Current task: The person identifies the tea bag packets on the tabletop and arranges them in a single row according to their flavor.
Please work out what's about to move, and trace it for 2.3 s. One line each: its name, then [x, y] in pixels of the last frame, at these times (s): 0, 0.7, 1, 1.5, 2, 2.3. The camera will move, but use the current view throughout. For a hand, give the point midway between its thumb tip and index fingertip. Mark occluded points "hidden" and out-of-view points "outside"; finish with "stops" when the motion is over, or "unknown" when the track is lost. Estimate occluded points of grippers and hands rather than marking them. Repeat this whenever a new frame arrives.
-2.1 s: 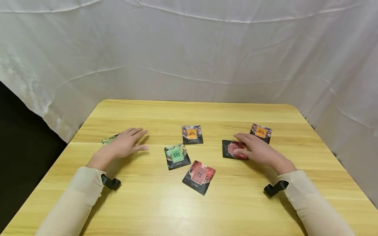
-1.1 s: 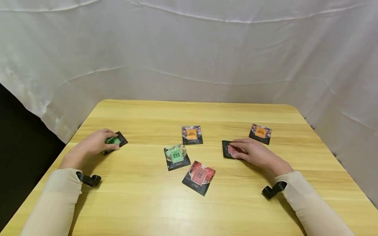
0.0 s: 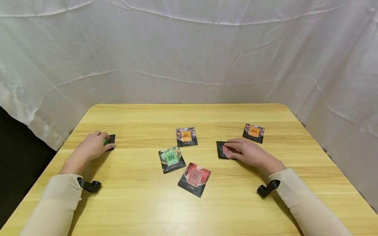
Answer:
green tea bag packet: [104, 142] [109, 141] [116, 137] [122, 134] [129, 131] [135, 130]
left hand: [113, 141] [117, 139] [124, 136] [130, 134] [139, 132] [143, 132]

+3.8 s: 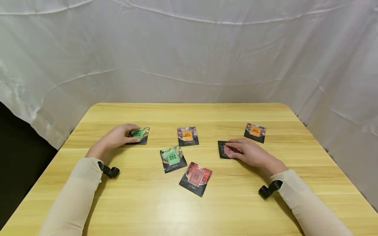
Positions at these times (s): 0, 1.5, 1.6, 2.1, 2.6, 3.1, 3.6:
left hand: [141, 133] [136, 139] stops

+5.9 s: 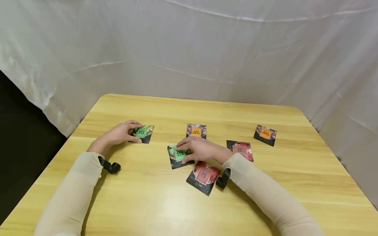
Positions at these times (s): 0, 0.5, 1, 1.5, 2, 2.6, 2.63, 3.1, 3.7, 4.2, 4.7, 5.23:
green tea bag packet: [181, 155] [179, 155] [178, 154] [173, 152] [170, 150] [166, 145] [166, 146] [163, 142] [161, 138] [160, 135] [160, 135] hidden

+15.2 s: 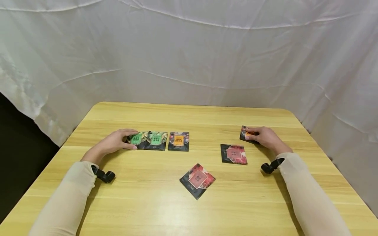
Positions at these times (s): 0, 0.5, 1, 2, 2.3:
orange tea bag packet: [250, 134] [240, 133] [233, 133] [219, 133] hidden
right hand: [246, 133] [236, 131] [228, 131] [214, 132] unknown

